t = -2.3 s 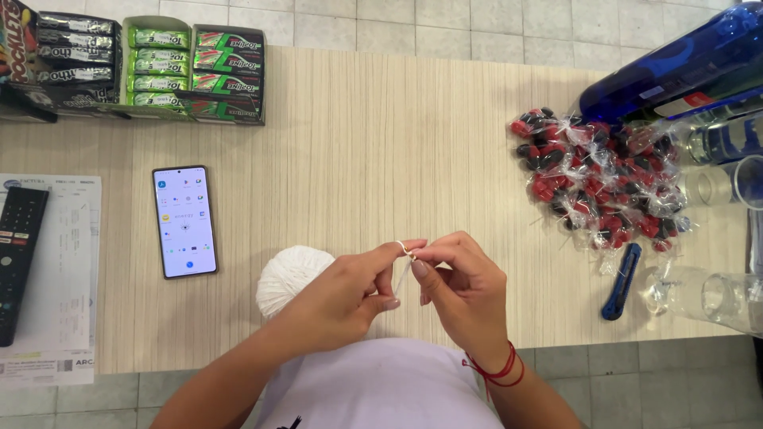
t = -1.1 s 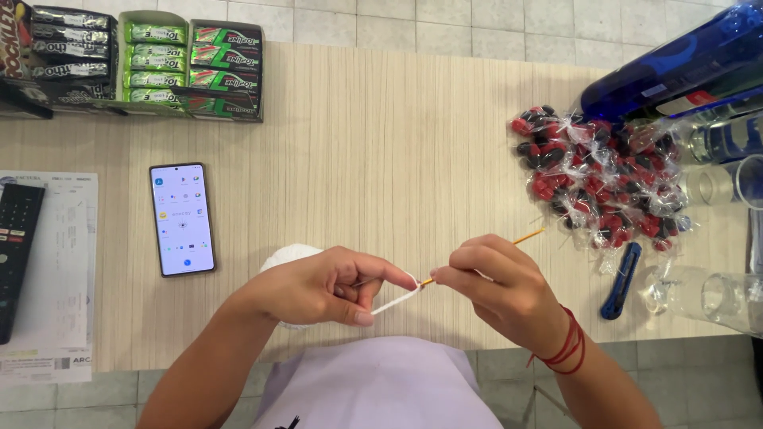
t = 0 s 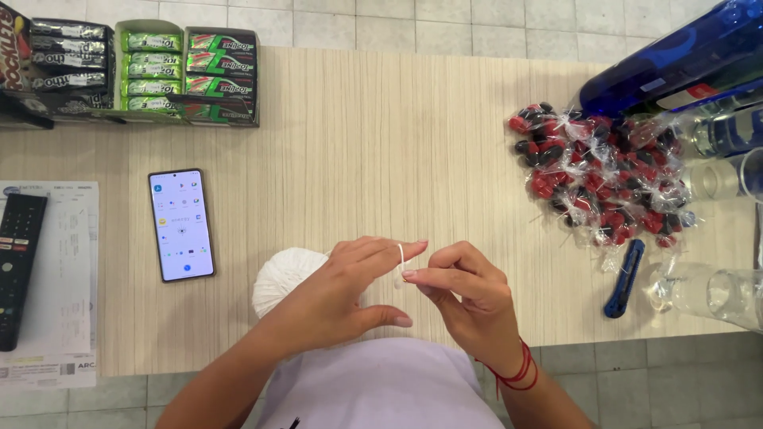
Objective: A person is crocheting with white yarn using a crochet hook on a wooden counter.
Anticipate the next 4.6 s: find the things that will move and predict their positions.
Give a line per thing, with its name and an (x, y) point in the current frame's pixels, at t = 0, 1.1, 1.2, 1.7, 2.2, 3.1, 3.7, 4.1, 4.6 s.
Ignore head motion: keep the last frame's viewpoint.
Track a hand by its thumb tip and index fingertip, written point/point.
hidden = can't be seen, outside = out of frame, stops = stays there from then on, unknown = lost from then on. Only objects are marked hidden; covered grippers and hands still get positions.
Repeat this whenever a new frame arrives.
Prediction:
gold crochet hook: hidden hidden (413, 259) (419, 252) (467, 267) (473, 259) (474, 262) (469, 261) (424, 265)
white yarn strand: (402, 260) (404, 246) (405, 245) (404, 244) (403, 252) (405, 259) stops
left hand: (410, 325)/(421, 261) (387, 260)/(421, 229) (391, 253)/(420, 223) (396, 258)/(420, 223) (398, 267)/(426, 244) (380, 272)/(410, 266) (383, 272)/(411, 270) (374, 271)/(408, 268) (382, 274)/(411, 268)
right hand: (420, 280)/(407, 275) (418, 265)/(410, 260) (417, 263)/(409, 259) (426, 252)/(424, 250) (441, 260)/(422, 257) (448, 253)/(432, 268) (457, 254)/(436, 262) (444, 257)/(430, 260) (432, 272)/(419, 256)

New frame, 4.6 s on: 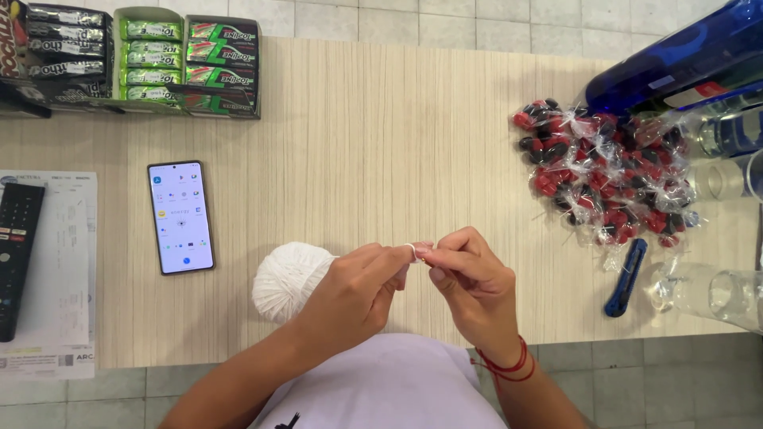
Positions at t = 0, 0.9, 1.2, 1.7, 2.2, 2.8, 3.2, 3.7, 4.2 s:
gold crochet hook: (427, 262) (421, 250) (423, 249) (471, 265) (472, 250) (411, 249) (405, 238) (397, 228) (436, 242)
white yarn strand: (412, 251) (407, 242) (406, 240) (406, 247) (411, 256) (399, 238) (395, 231) (386, 223) (389, 220)
left hand: (384, 271)/(414, 265) (404, 245)/(416, 225) (410, 250)/(422, 236) (407, 250)/(408, 269) (409, 255)/(414, 274) (399, 244)/(404, 245) (384, 224)/(402, 211) (371, 214)/(396, 203) (376, 230)/(395, 229)
right hand: (434, 269)/(422, 253) (424, 258)/(416, 251) (429, 248)/(429, 246) (445, 255)/(426, 253) (447, 242)/(435, 251) (419, 254)/(411, 243) (415, 246)/(406, 237) (401, 236)/(396, 229) (416, 223)/(404, 218)

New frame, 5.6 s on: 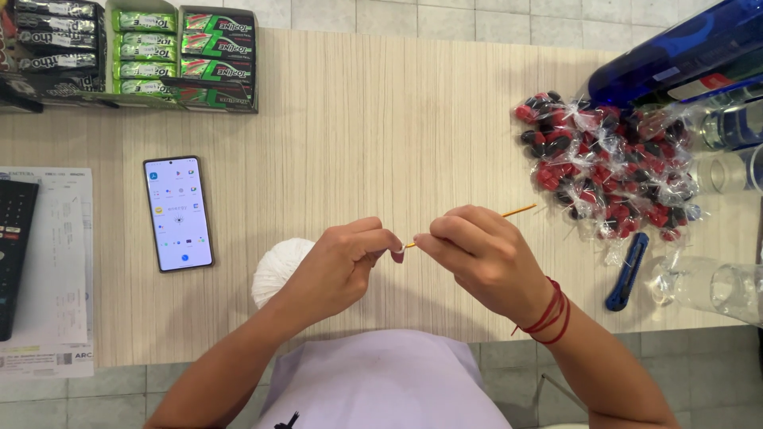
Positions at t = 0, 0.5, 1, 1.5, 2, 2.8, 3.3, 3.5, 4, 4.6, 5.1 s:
gold crochet hook: (469, 226) (481, 247) (482, 245) (470, 251) (441, 266) (426, 236) (464, 248) (478, 249) (488, 251) (490, 238) (490, 242)
white yarn strand: (399, 249) (405, 245) (401, 256) (405, 274) (413, 268) (411, 228) (410, 232) (414, 239) (411, 247) stops
left hand: (373, 245)/(402, 261) (388, 245)/(417, 257) (389, 254)/(404, 270) (397, 267)/(404, 288) (399, 264)/(411, 288) (403, 229)/(416, 226) (394, 256)/(419, 228) (400, 262)/(428, 232) (402, 272)/(423, 241) (394, 264)/(421, 251) (396, 264)/(421, 253)
right hand: (439, 229)/(430, 250) (438, 233)/(429, 248) (433, 241)/(438, 261) (442, 246)/(433, 269) (433, 264)/(422, 262) (433, 240)/(422, 232) (441, 231)/(433, 234) (454, 243)/(432, 240) (446, 232)/(433, 247) (442, 241)/(448, 259) (448, 244)/(452, 259)

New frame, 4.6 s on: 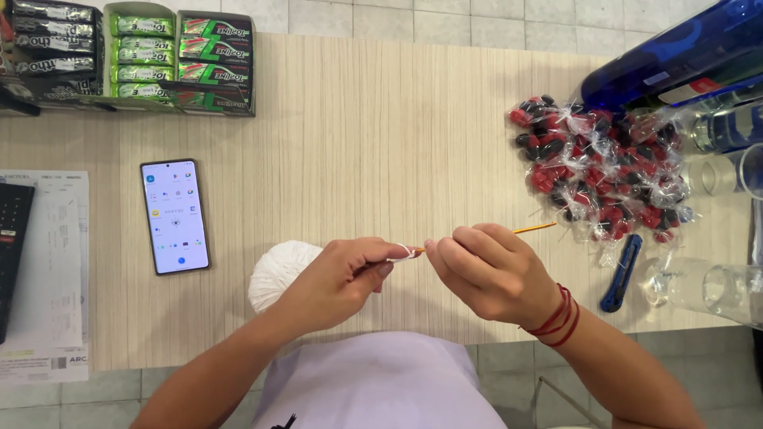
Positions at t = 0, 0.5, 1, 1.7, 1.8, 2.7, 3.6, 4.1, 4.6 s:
gold crochet hook: (483, 238) (483, 242) (481, 244) (480, 246) (479, 245) (423, 246) (414, 236) (421, 239) (462, 251)
white yarn strand: (405, 254) (406, 254) (406, 248) (409, 250) (409, 250) (409, 231) (400, 227) stops
left hand: (388, 265)/(415, 252) (390, 265)/(415, 254) (372, 270)/(412, 248) (379, 263)/(410, 258) (382, 263)/(411, 258) (418, 272)/(417, 239) (406, 239)/(414, 218) (394, 233)/(417, 222) (398, 243)/(418, 225)
right hand: (435, 241)/(442, 259) (441, 244)/(445, 259) (458, 238)/(435, 248) (456, 238)/(439, 260) (449, 237)/(439, 259) (427, 246)/(416, 235) (419, 243)/(414, 236) (421, 235)/(417, 235) (440, 237)/(426, 247)

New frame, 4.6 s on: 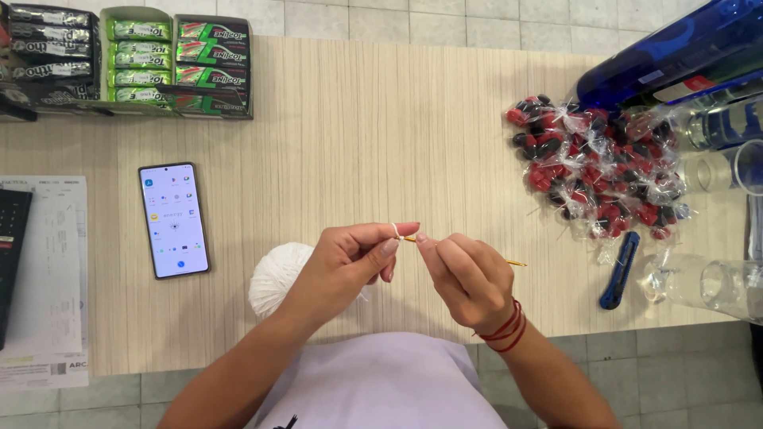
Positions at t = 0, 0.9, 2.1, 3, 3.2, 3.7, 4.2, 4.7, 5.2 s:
gold crochet hook: (460, 250) (464, 248) (471, 243) (427, 243) (419, 238) (410, 225) (406, 212) (411, 209) (458, 228)
white yarn strand: (396, 232) (392, 227) (397, 241) (405, 237) (400, 227) (397, 212) (391, 206) (397, 204) (400, 215)
left hand: (396, 243)/(416, 225) (387, 238)/(395, 239) (395, 235)/(400, 260) (400, 243)/(414, 254) (398, 237)/(407, 237) (390, 219)/(397, 210) (382, 213)/(402, 199) (390, 217)/(409, 216) (388, 221)/(407, 222)
right hand: (438, 236)/(424, 247) (428, 235)/(425, 244) (424, 238)/(430, 254) (423, 245)/(407, 236) (422, 239)/(407, 226) (419, 228)/(408, 225) (413, 221)/(403, 214) (420, 207)/(418, 202) (438, 214)/(420, 212)

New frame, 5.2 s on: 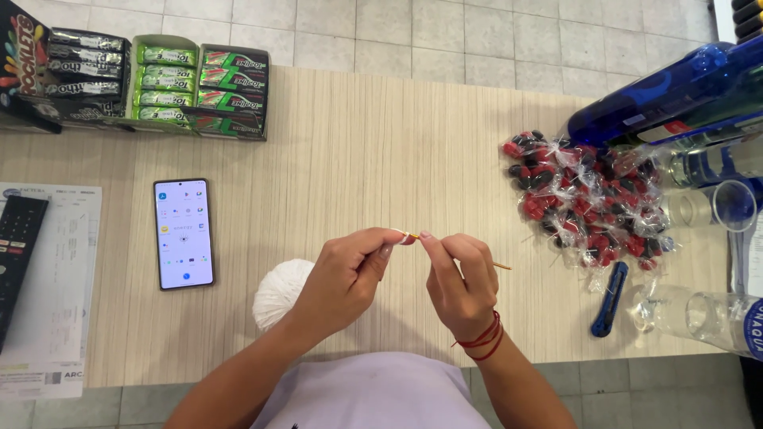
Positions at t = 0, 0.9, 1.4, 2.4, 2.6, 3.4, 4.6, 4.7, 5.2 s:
gold crochet hook: (457, 251) (454, 257) (422, 262) (417, 237) (451, 247) (472, 242) (437, 242) (437, 240) (425, 269)
white yarn strand: (403, 237) (401, 278) (408, 259) (404, 230) (403, 236) (401, 253) (411, 250) (409, 251) (396, 265)
left hand: (392, 243)/(409, 244) (394, 272)/(397, 294) (396, 261)/(408, 272) (389, 254)/(412, 229) (388, 256)/(414, 234) (381, 265)/(410, 251) (378, 273)/(402, 268) (378, 289)/(399, 273) (377, 306)/(374, 311)
right hand: (438, 238)/(422, 235) (433, 253)/(425, 270) (423, 265)/(410, 252) (426, 234)/(421, 227) (428, 233)/(414, 235) (434, 241)/(429, 251) (439, 245)/(429, 232) (439, 243)/(429, 227) (420, 248)/(410, 232)

